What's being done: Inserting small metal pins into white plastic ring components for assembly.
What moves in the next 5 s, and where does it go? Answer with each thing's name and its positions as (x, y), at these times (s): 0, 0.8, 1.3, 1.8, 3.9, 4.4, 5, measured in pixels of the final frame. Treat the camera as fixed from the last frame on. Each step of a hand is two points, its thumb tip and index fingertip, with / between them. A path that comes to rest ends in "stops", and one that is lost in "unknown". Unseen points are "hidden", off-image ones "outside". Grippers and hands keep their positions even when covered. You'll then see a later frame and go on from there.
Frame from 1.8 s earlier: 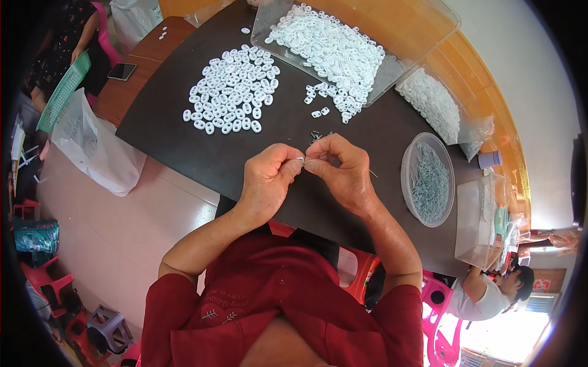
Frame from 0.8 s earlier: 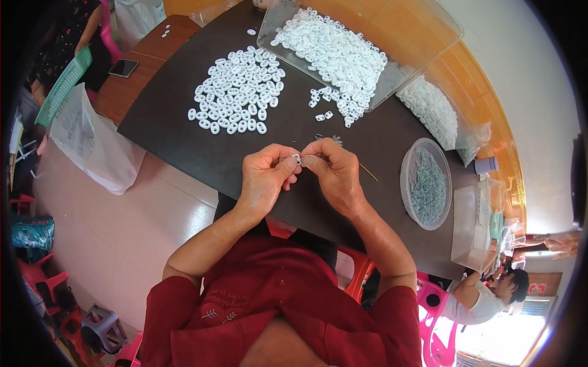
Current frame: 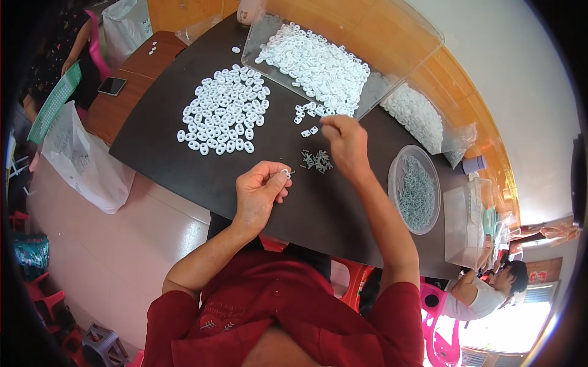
white oval plastic ring shell: hidden (317, 123) (315, 133) (296, 169) (291, 176) stops
left hand: (284, 173)/(288, 170) (284, 176)/(287, 174) (284, 176)/(287, 174) (278, 165)/(284, 165) (288, 184)/(288, 168) (284, 179)/(286, 165) (284, 178)/(289, 169)
right hand: (325, 127)/(324, 120) (326, 125)/(321, 117) (317, 137)/(322, 131) (301, 174)/(301, 166) (299, 180)/(297, 172) (292, 188)/(294, 170) (294, 186)/(297, 169)

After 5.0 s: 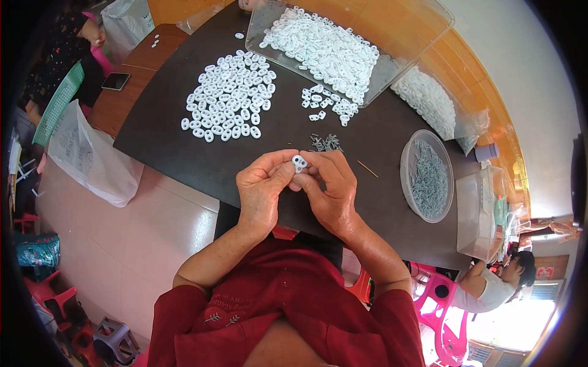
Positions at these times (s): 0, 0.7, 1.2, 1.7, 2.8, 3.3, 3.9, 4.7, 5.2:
white plastic two-hole insert: (299, 169) (302, 172) (303, 174) (301, 175) (297, 176) (297, 178) (296, 182) (305, 180) hidden
white oval plastic ring shell: (300, 161) (302, 163) (301, 167) (300, 168) (298, 170) (297, 172) (296, 179) (305, 177) hidden
left hand: (292, 163)/(297, 154) (294, 166)/(297, 155) (294, 172)/(298, 156) (293, 172)/(298, 157) (290, 173)/(296, 159) (290, 177)/(296, 163) (288, 180)/(293, 169) (294, 180)/(302, 169) (284, 168)/(286, 153)
right hand: (302, 172)/(305, 154) (304, 176)/(308, 156) (304, 177)/(308, 160) (302, 180)/(303, 160) (302, 181)/(302, 166) (302, 178)/(303, 166) (294, 185)/(302, 172) (306, 183)/(312, 175) (434, 106)/(436, 103)

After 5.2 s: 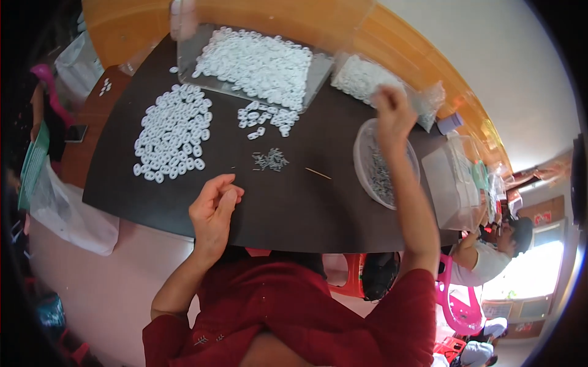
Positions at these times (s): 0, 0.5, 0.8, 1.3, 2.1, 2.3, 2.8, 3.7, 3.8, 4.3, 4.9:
white plastic two-hole insert: (253, 136) (253, 136) (251, 135) (247, 134) (233, 163) (236, 165) (231, 171) (233, 180) stops
left hand: (233, 191)/(234, 176) (232, 152)/(234, 144) (256, 135)/(253, 129) (249, 136)/(243, 136) (236, 164)/(235, 160) (236, 166)/(236, 158) (237, 171)/(237, 163) (238, 180)/(242, 179) (240, 182)/(242, 180) (238, 183)/(241, 178) (236, 183)/(238, 176)
right hand: (378, 93)/(380, 89) (351, 106)/(349, 100) (290, 135)/(288, 130) (267, 146)/(267, 143) (246, 153)/(249, 149) (247, 157)/(248, 152) (250, 169)/(248, 162) (249, 180)/(247, 170) stops

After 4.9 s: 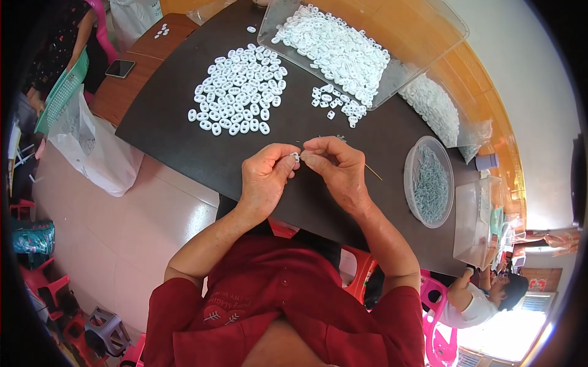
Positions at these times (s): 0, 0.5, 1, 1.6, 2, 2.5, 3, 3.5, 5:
white oval plastic ring shell: (326, 98) (326, 98) (324, 109) (321, 123) (319, 136) (314, 151) (310, 151) stops
right hand: (309, 157)/(307, 148) (335, 134)/(334, 128) (329, 96)/(330, 94) (326, 101)/(328, 97) (323, 135)/(321, 128) (319, 148)/(314, 142) (316, 149)/(311, 144) (312, 151)/(307, 143) (313, 153)/(312, 146)

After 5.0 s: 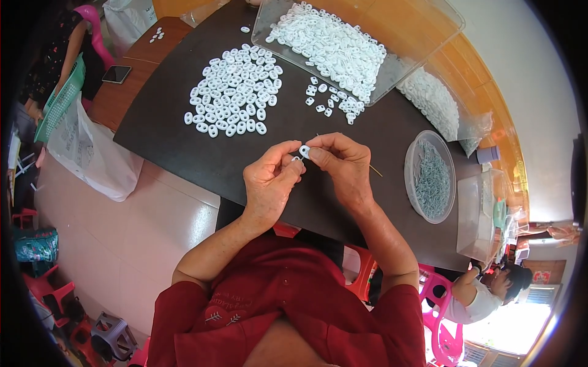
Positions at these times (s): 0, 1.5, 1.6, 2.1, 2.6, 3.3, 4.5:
right hand: (312, 152)/(310, 144) (313, 151)/(310, 145) (313, 150)/(311, 144) (313, 148)/(308, 143) (308, 152)/(306, 145) (308, 152)/(305, 146) (307, 168)/(310, 149)

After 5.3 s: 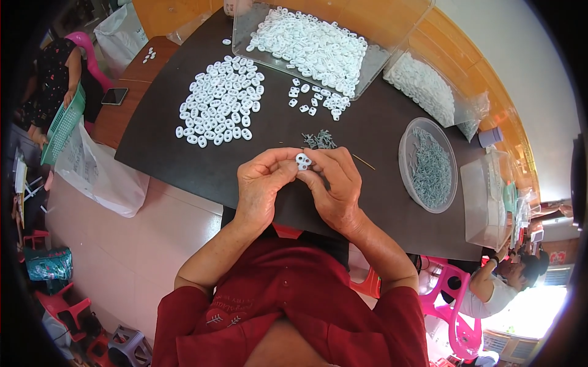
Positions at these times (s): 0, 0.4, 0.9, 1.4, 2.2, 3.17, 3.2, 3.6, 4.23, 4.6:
white plastic two-hole insert: (302, 167) (302, 169) (300, 172) (296, 176) (289, 180) (291, 179) (293, 178) (312, 161) hidden hidden
white oval plastic ring shell: (303, 160) (302, 162) (300, 164) (295, 170) (289, 172) (291, 175) (293, 175) (313, 159) hidden hidden
left hand: (294, 164)/(299, 153) (294, 167)/(300, 150) (292, 167)/(298, 154) (286, 174)/(293, 161) (278, 176)/(285, 162) (284, 176)/(289, 167) (285, 175)/(289, 166) (293, 168)/(296, 150) (277, 138)/(280, 129) (289, 105)/(285, 102)
right hand: (305, 170)/(309, 151) (304, 173)/(310, 154) (301, 173)/(305, 158) (295, 176)/(300, 162) (286, 180)/(292, 164) (293, 177)/(297, 170) (295, 177)/(298, 170) (322, 162)/(324, 158) (430, 69)/(432, 64) (376, 101)/(376, 95)

